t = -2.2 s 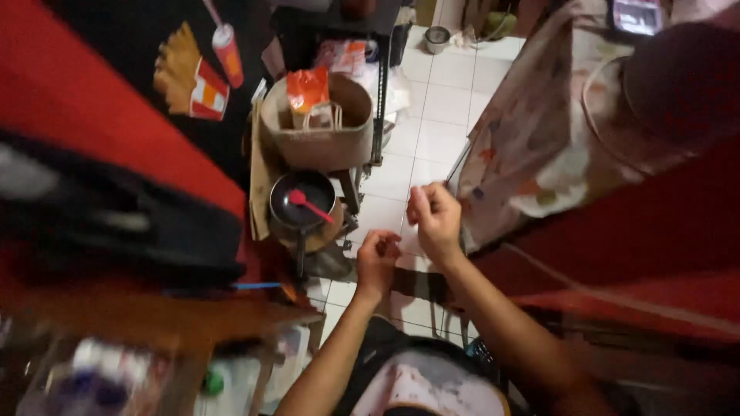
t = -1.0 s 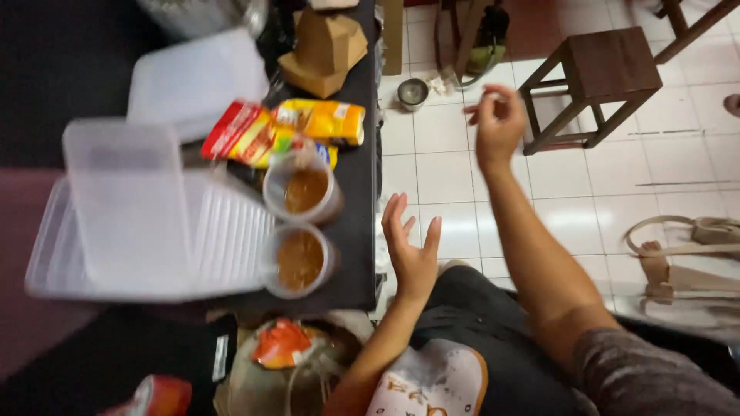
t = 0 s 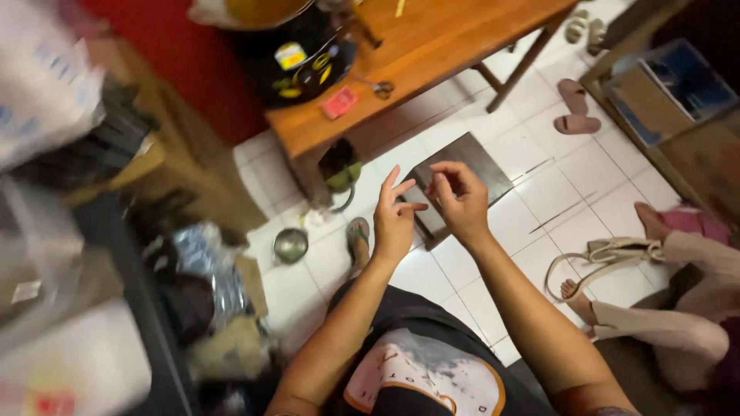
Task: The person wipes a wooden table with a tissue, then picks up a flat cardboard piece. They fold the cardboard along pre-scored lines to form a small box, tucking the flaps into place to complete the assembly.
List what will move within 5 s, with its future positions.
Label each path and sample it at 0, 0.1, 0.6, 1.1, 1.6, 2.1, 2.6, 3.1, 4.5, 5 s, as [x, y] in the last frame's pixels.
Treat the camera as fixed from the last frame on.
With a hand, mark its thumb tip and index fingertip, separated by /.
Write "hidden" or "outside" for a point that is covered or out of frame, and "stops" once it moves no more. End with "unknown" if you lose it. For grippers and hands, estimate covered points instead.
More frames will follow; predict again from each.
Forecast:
left hand: [406, 211]/[395, 167] [408, 172]/[400, 132] [413, 55]/[410, 26] outside [479, 2]/outside [463, 4]/outside outside [476, 1]/outside [476, 4]/outside outside
right hand: [438, 175]/[432, 168] [450, 135]/[445, 127] [451, 47]/[453, 41] outside outside outside outside outside stops

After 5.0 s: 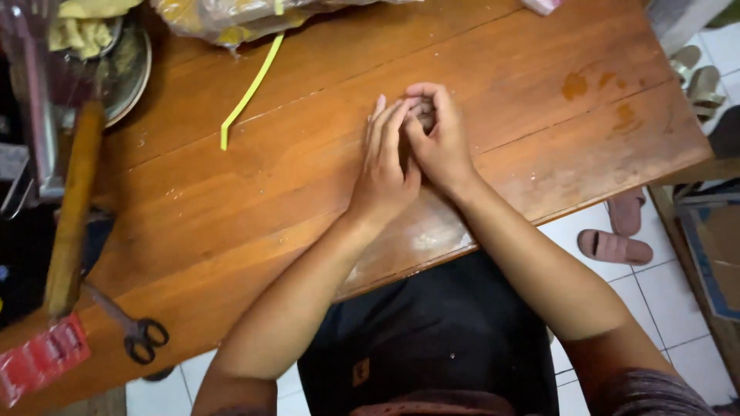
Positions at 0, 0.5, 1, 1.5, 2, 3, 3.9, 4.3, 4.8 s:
white tissue: outside outside outside [626, 67] [713, 113] [594, 110] [394, 233] [308, 104] [171, 194]
left hand: [412, 155]/[407, 102] [405, 152]/[393, 110] [420, 154]/[409, 113] [560, 126]/[550, 83] [579, 141]/[577, 86] [504, 202]/[505, 150] [328, 235]/[337, 190] [276, 263]/[259, 230] [197, 299]/[170, 272]
right hand: [407, 116]/[409, 91] outside outside [552, 106]/[585, 77] [618, 145]/[676, 113] [532, 182]/[563, 123] [411, 317]/[385, 282] [302, 178]/[293, 119] [196, 249]/[211, 226]

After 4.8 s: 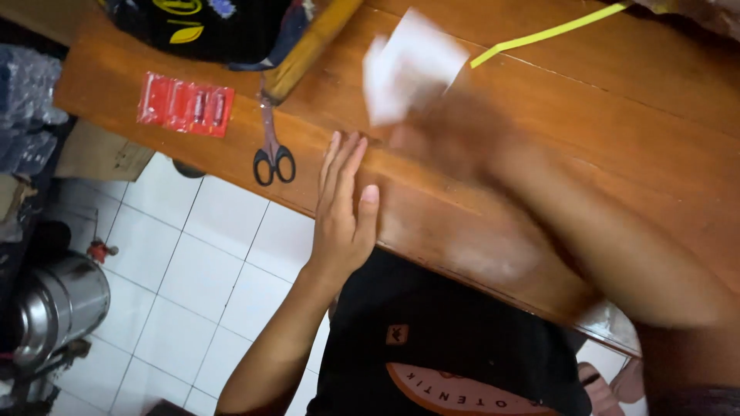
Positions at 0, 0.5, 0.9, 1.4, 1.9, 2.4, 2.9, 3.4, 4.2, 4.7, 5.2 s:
white tissue: [410, 69] [476, 56] [663, 46] [567, 46] [588, 180] outside [541, 221] [599, 138] [538, 151] [355, 158] [343, 144]
left hand: [371, 186]/[365, 141] [392, 171]/[376, 125] [518, 83]/[520, 35] [497, 53]/[507, 12] [507, 57]/[521, 35] [602, 223]/[626, 187] [609, 202]/[632, 168] [568, 200]/[586, 162] [526, 210]/[525, 155] [385, 196]/[346, 169] [671, 140]/[667, 89]
right hand: [387, 137]/[393, 121] [453, 138]/[449, 73] [557, 69]/[616, 19] [523, 94]/[547, 32] [539, 255]/[579, 196] outside [529, 278]/[538, 281] [565, 188]/[583, 187] [561, 190]/[553, 171] [519, 180]/[508, 164] outside

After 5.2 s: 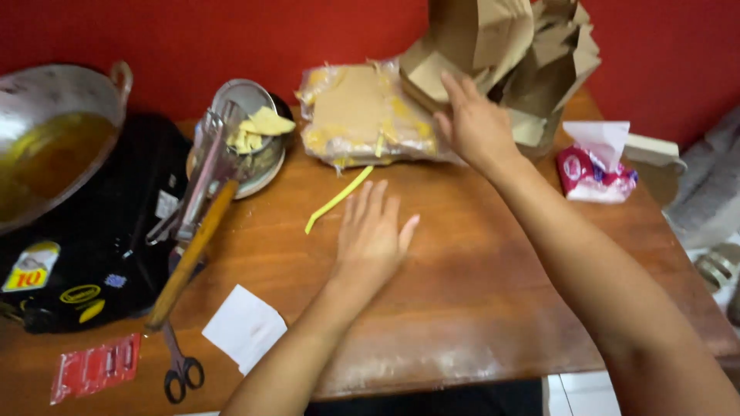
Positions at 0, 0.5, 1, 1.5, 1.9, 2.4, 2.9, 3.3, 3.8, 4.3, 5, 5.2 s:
plastic bag of flat cardboard blanks: [376, 113] [383, 112] [381, 113] [372, 112] [373, 111] [361, 118] [372, 127] [375, 132] [385, 151] [390, 139] [391, 131] [390, 139]
flat die-cut cardboard piece: hidden hidden hidden hidden hidden hidden [355, 131] [366, 131] [367, 148] [358, 140] [318, 146] [325, 160]
stack of folded cardboard boxes: [465, 52] [482, 53] [460, 54] [460, 54] [460, 54] [460, 54] [460, 54] [460, 54] [458, 86] [457, 79] [468, 72] [454, 100]
left hand: [414, 220]/[392, 198] [371, 167]/[368, 161] [327, 151]/[313, 135] [309, 155]/[299, 147] [312, 150]/[305, 149] [325, 153]/[306, 138] [323, 167]/[311, 164] [343, 163]/[349, 166] [330, 152]/[334, 161] [339, 122]/[331, 119] [292, 125]/[270, 110] [302, 150]/[293, 134]
right hand: [438, 116]/[446, 74] [483, 116]/[483, 107] [352, 155]/[346, 141] [343, 137]/[344, 134] [352, 136]/[350, 126] [365, 144]/[350, 136] [386, 159]/[389, 157] [467, 132]/[480, 107] [468, 133]/[484, 121] [468, 133]/[491, 120] [466, 107]/[486, 103] [455, 115]/[474, 82]

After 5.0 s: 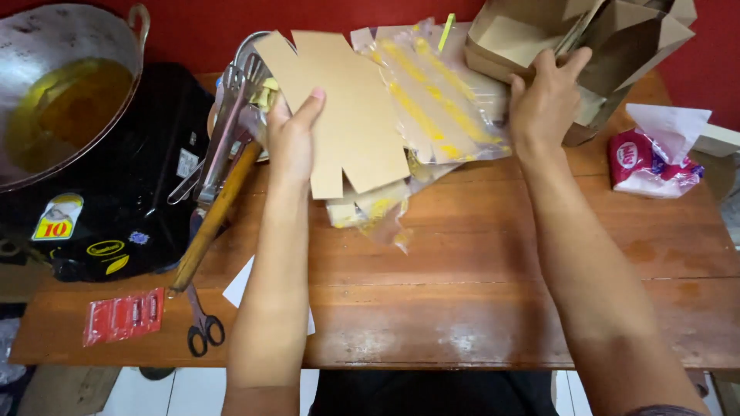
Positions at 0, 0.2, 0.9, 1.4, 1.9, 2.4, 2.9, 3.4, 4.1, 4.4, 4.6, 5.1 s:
plastic bag of flat cardboard blanks: [434, 104] [432, 113] [428, 122] [439, 132] [478, 149] [461, 139] [423, 152] [418, 159] [409, 134] [400, 142] stops
flat die-cut cardboard piece: [347, 113] [353, 129] [352, 159] [359, 171] [391, 257] [399, 296] [386, 283] [363, 301] [365, 293] [374, 298] [381, 299] [439, 345]
stack of folded cardboard boxes: [530, 37] [509, 76] stops
left hand: [322, 88]/[297, 69] [330, 116]/[320, 98] [315, 138]/[300, 129] [320, 162]/[306, 152] [302, 246]/[294, 228] [300, 277]/[298, 247] [315, 269]/[311, 244] [278, 303]/[276, 255] [287, 279]/[291, 236] [295, 278]/[301, 244] [294, 276]/[306, 258] [333, 279]/[344, 278]
right hand: [514, 77]/[539, 75] [502, 86]/[532, 49] [491, 105]/[483, 117] [501, 141]/[494, 131] [537, 156]/[534, 156] [544, 156]/[532, 152] [479, 165]/[481, 159] [494, 153]/[485, 143] [461, 158]/[461, 138] [453, 173]/[448, 166] [503, 236]/[506, 187] [555, 279]/[527, 270]

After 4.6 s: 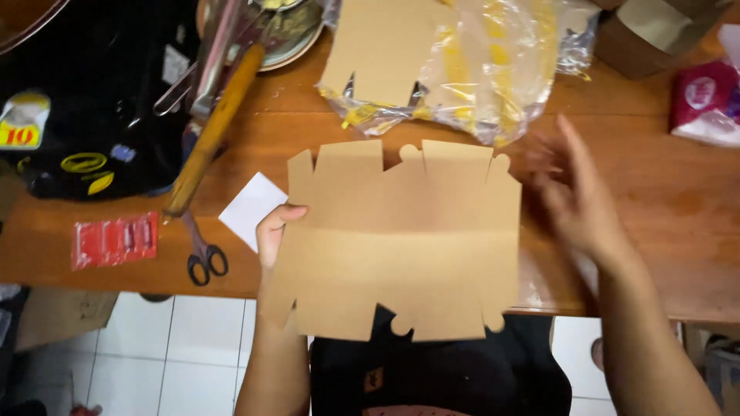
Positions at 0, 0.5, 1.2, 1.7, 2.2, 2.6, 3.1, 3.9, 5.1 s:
plastic bag of flat cardboard blanks: [439, 64] [439, 64] [439, 64] [433, 42] [439, 44] [455, 7] outside [519, 64] hidden
flat die-cut cardboard piece: [395, 240] [462, 292] [462, 212] [465, 211] [465, 211] [465, 211] [465, 211] [481, 199] [488, 187]
left hand: [303, 210]/[317, 191] [348, 216]/[361, 216] [353, 167]/[357, 187] [354, 64]/[342, 73] [360, 49]/[347, 47] outside/[368, 6] [433, 27]/[419, 1] [406, 269]/[401, 205] [429, 246]/[439, 234]
right hand: [545, 180]/[561, 120] [597, 230]/[562, 219] [537, 227]/[563, 215] outside outside outside outside [562, 154]/[573, 139] [448, 235]/[452, 188]

